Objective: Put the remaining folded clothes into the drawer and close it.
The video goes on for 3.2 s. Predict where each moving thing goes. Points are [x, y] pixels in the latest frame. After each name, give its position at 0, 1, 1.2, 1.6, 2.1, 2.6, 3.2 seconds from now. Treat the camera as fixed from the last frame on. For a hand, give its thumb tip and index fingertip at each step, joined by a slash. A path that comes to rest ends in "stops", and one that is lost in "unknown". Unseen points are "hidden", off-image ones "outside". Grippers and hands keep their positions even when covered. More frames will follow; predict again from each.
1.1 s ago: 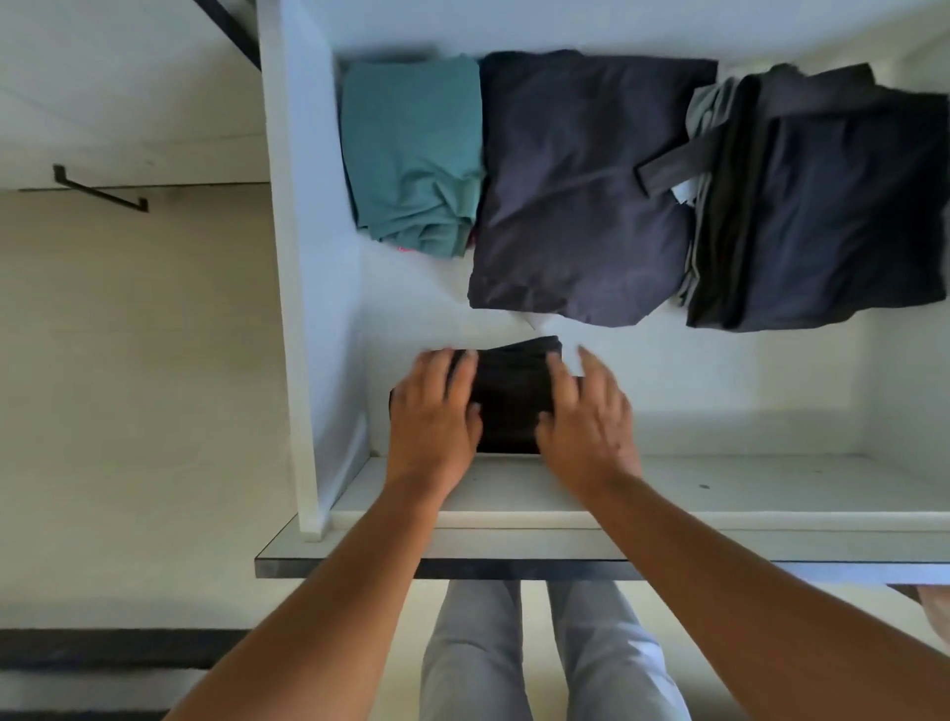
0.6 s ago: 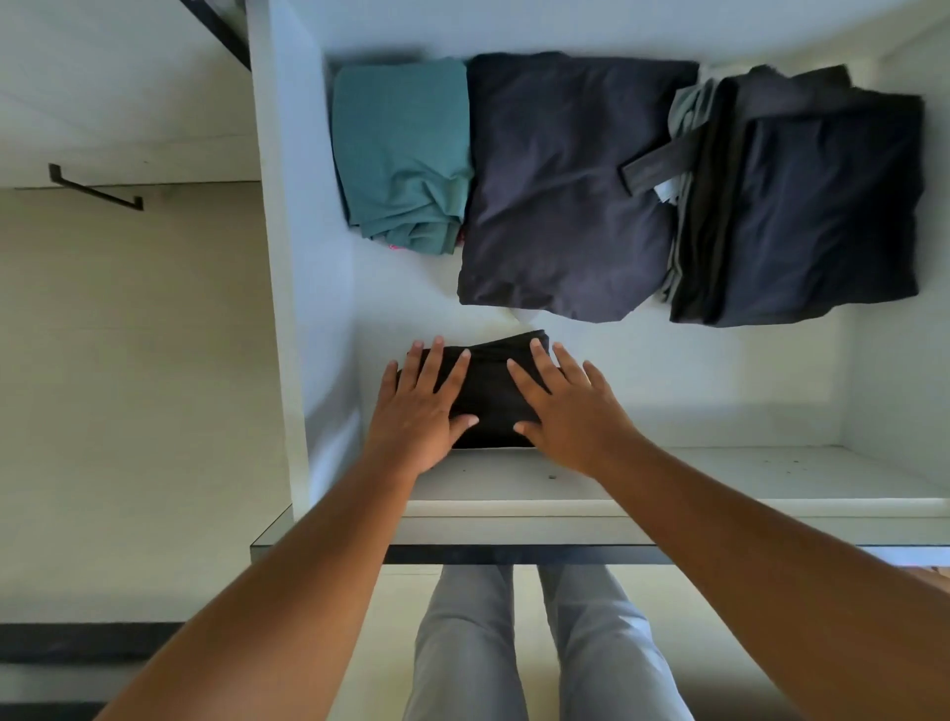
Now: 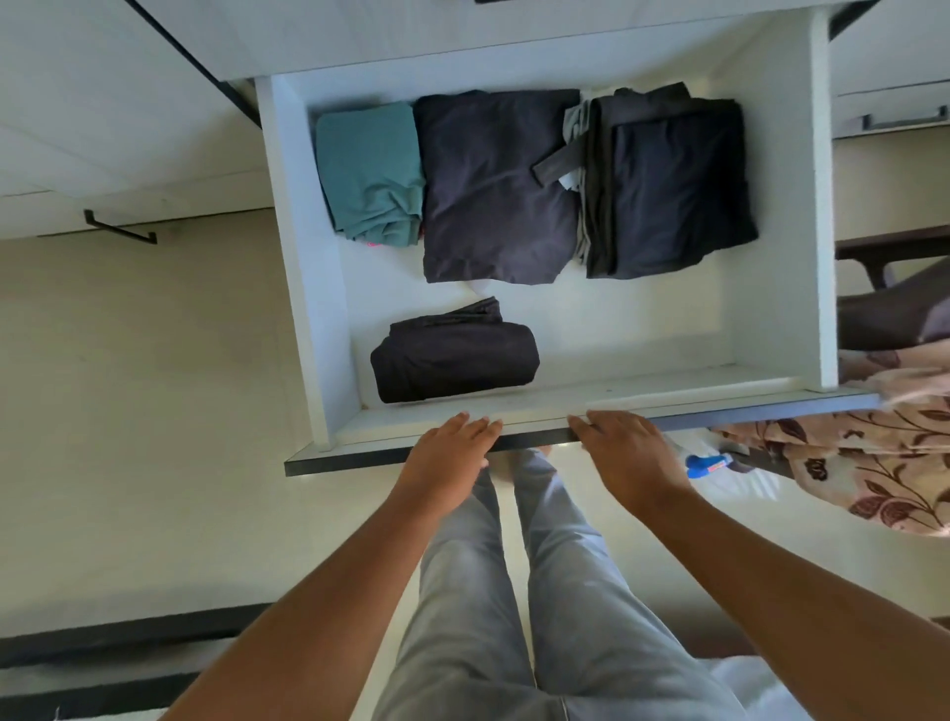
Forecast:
white drawer with black trim: [557, 290] [565, 228] [563, 215] [563, 194] [557, 130] [542, 85] [518, 91]
left hand: [486, 460]/[498, 415] [454, 368]/[459, 346] [457, 383]/[455, 341] [460, 361]/[451, 308] [453, 243]/[439, 172] [431, 175]/[442, 108] [418, 139]/[425, 77]
right hand: [602, 463]/[583, 428] [606, 349]/[591, 336] [601, 359]/[588, 325] [594, 350]/[582, 293] [577, 218]/[568, 151] [548, 151]/[553, 81] [527, 139]/[541, 62]

